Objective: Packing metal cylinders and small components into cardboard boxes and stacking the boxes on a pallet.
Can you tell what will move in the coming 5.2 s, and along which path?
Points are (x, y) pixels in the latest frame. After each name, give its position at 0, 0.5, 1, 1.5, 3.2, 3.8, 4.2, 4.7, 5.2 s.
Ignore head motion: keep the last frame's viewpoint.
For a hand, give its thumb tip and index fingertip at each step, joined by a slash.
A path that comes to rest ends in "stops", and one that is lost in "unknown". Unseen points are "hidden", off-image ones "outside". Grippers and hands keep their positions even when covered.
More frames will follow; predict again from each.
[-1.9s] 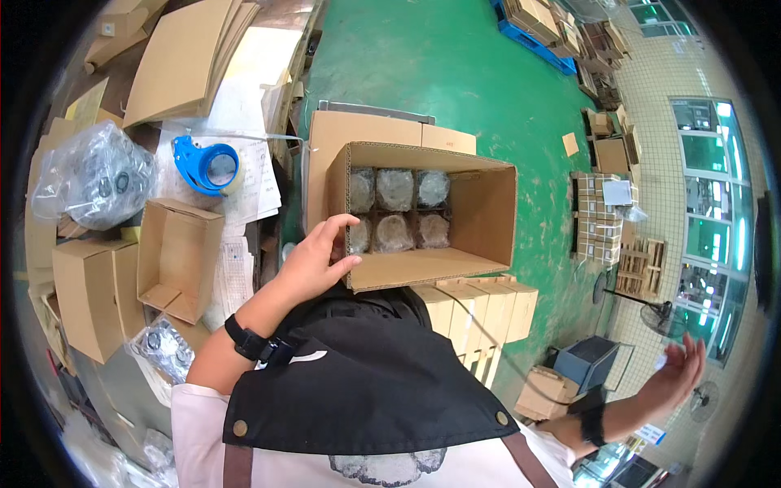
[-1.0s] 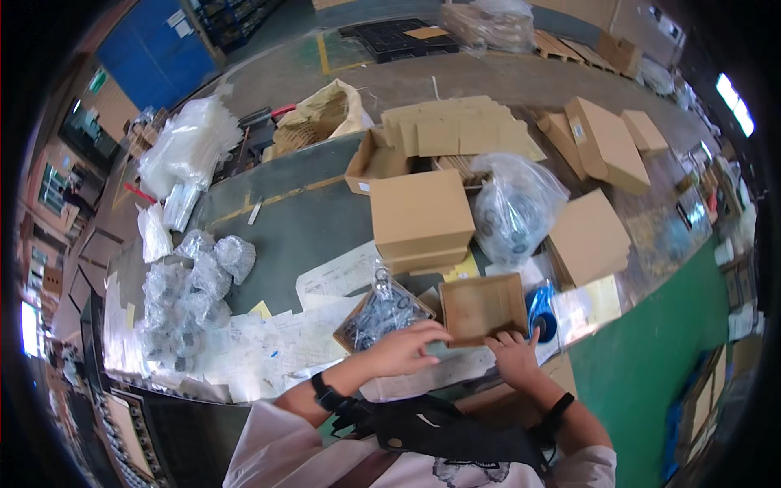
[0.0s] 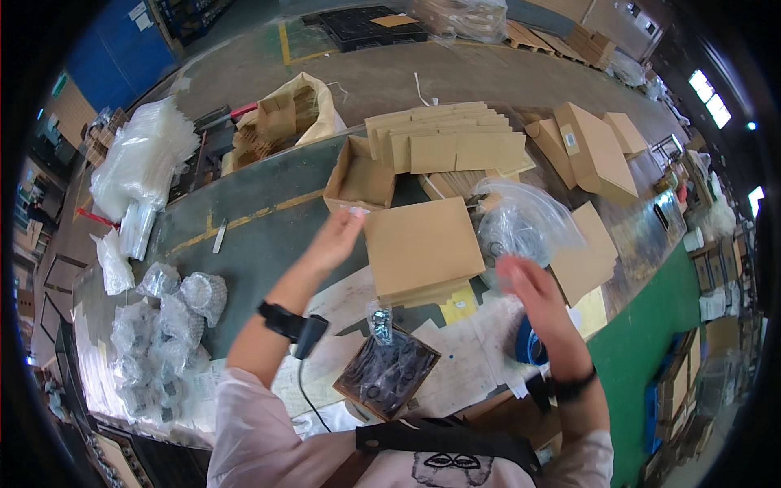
small cardboard box of metal cylinders: (423, 246) (428, 265) (461, 327) (495, 376) (454, 355) stops
bunch of shiny metal cylinders: hidden hidden hidden hidden hidden hidden hidden (489, 367) (417, 421)
left hand: (360, 211)/(361, 212) (378, 221)/(390, 219) (431, 267)/(437, 264) (443, 353)/(453, 345) (311, 314)/(303, 307) (344, 371)/(334, 350) (465, 381)/(466, 367) (470, 391)/(486, 410) (424, 416)/(432, 394)
right hand: (515, 273)/(504, 262) (472, 245)/(459, 245) (512, 314)/(509, 303) (527, 344)/(527, 329) (490, 375)/(487, 354) (511, 360)/(508, 355) (490, 363)/(486, 357) (509, 390)/(506, 384) (475, 373)/(463, 352)

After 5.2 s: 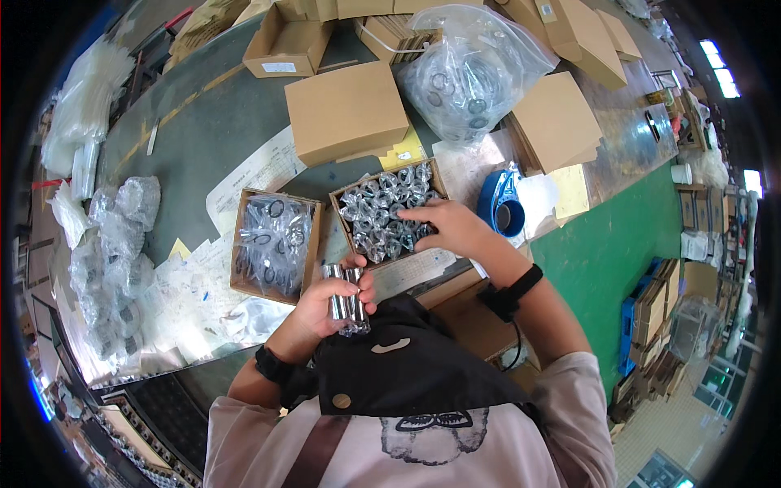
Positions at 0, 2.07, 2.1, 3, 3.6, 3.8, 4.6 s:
bunch of shiny metal cylinders: (347, 299) (490, 367) (488, 366) (475, 365) (477, 356) (477, 355) (472, 361)
left hand: (353, 291)/(363, 262) (505, 362)/(496, 350) (503, 362)/(494, 350) (488, 367)/(482, 356) (485, 358)/(480, 343) (491, 348)/(483, 338) (485, 350)/(475, 350)
right hand: (423, 239)/(404, 210) (511, 343)/(513, 346) (508, 344)/(508, 346) (485, 379)/(484, 371) (488, 355)/(479, 356) (495, 338)/(484, 342) (481, 329)/(484, 323)

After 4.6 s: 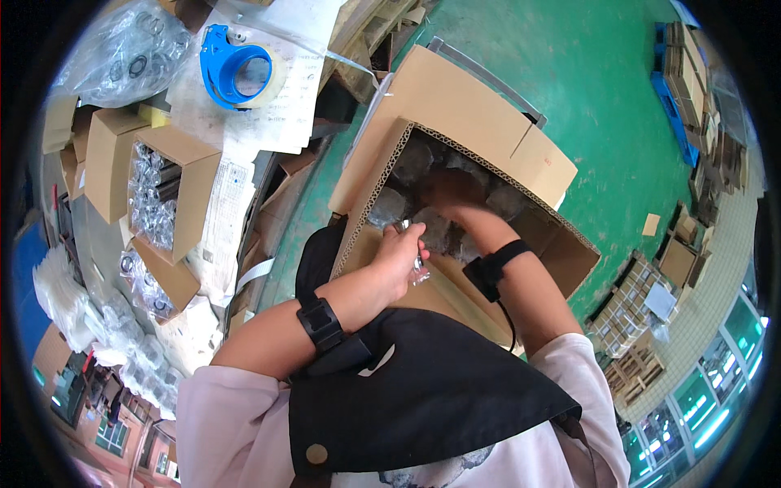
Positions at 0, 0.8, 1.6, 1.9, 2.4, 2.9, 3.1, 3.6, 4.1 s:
left hand: (423, 226)/(415, 230) (427, 214)/(422, 221) (464, 262)/(461, 265) (432, 324)/(426, 315) (367, 272)/(376, 259) (355, 269)/(371, 257) (360, 267)/(375, 251) (358, 267)/(373, 250) (356, 275)/(367, 255)
right hand: (423, 193)/(432, 180) (434, 191)/(448, 178) (426, 214)/(441, 199) (420, 211)/(434, 199) (446, 219)/(472, 180) (442, 243)/(450, 207) (445, 223)/(449, 183) (442, 214)/(450, 172) (378, 201)/(395, 174)

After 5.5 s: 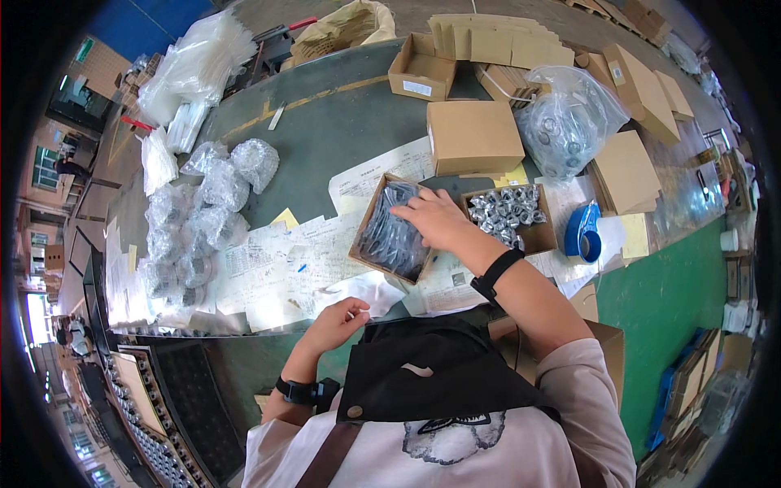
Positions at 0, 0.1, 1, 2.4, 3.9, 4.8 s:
bunch of small bagged rings: (400, 210) (401, 213) (494, 226) (564, 376) (559, 388) (504, 301)
left hand: (366, 317)/(366, 312) (371, 310)/(370, 302) (493, 232)/(506, 213) (570, 380)/(568, 370) (563, 390)/(564, 377) (516, 304)/(513, 266)
right hand: (418, 230)/(409, 224) (423, 231)/(416, 228) (486, 243)/(486, 229) (573, 379)/(566, 380) (556, 383)/(551, 382) (520, 417)/(521, 413)

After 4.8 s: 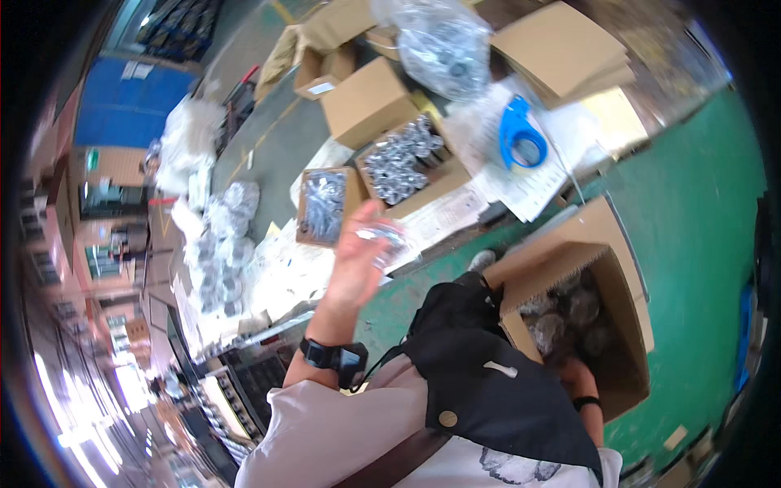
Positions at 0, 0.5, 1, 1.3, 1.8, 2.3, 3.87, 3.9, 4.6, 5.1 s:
flat cardboard sheet: (558, 51) (558, 51) (548, 36) (557, 44) (556, 45) outside (524, 331) (517, 330) hidden hidden
slotted cardboard divider: hidden hidden (356, 5) (356, 5) (356, 5) (356, 5) hidden hidden outside outside
left hand: (387, 240)/(377, 205) (391, 149)/(382, 121) (554, 96)/(552, 83) (527, 78)/(524, 61) (536, 90)/(535, 82) (520, 14)/(518, 7) (519, 319)/(515, 313) (517, 319)/(513, 313) (355, 19)/(345, 6) outside
right hand: (552, 370)/(556, 364) (593, 352)/(598, 341) (540, 417)/(552, 410) (550, 396)/(564, 389) (557, 404)/(569, 398) (563, 397)/(579, 387) (535, 324)/(537, 321) (527, 324)/(528, 322) (614, 347)/(626, 341) (612, 303)/(625, 288)

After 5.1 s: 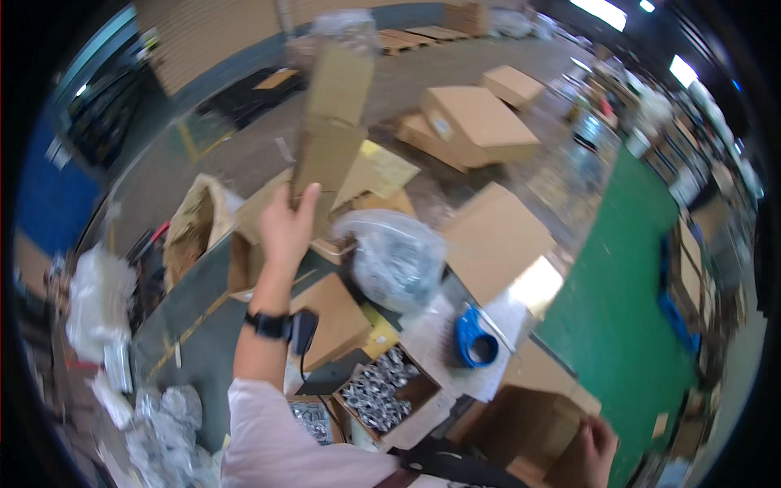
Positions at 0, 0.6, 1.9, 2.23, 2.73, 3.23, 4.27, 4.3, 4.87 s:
slotted cardboard divider: (330, 132) (603, 425) (525, 443) (529, 439) (519, 440) (510, 442) (530, 436) (531, 439) hidden
left hand: (315, 186)/(301, 193) (604, 448)/(605, 406) (512, 431)/(508, 424) (509, 432)/(501, 426) (506, 432)/(495, 424) (494, 430)/(484, 425) (517, 448)/(513, 439) (519, 454)/(516, 446) outside
right hand: (582, 432)/(585, 418) (586, 466)/(591, 418) (540, 448)/(530, 440) (545, 443)/(543, 442) (531, 450)/(531, 443) (522, 449)/(522, 444) (559, 451)/(563, 441) (560, 453)/(564, 443) outside

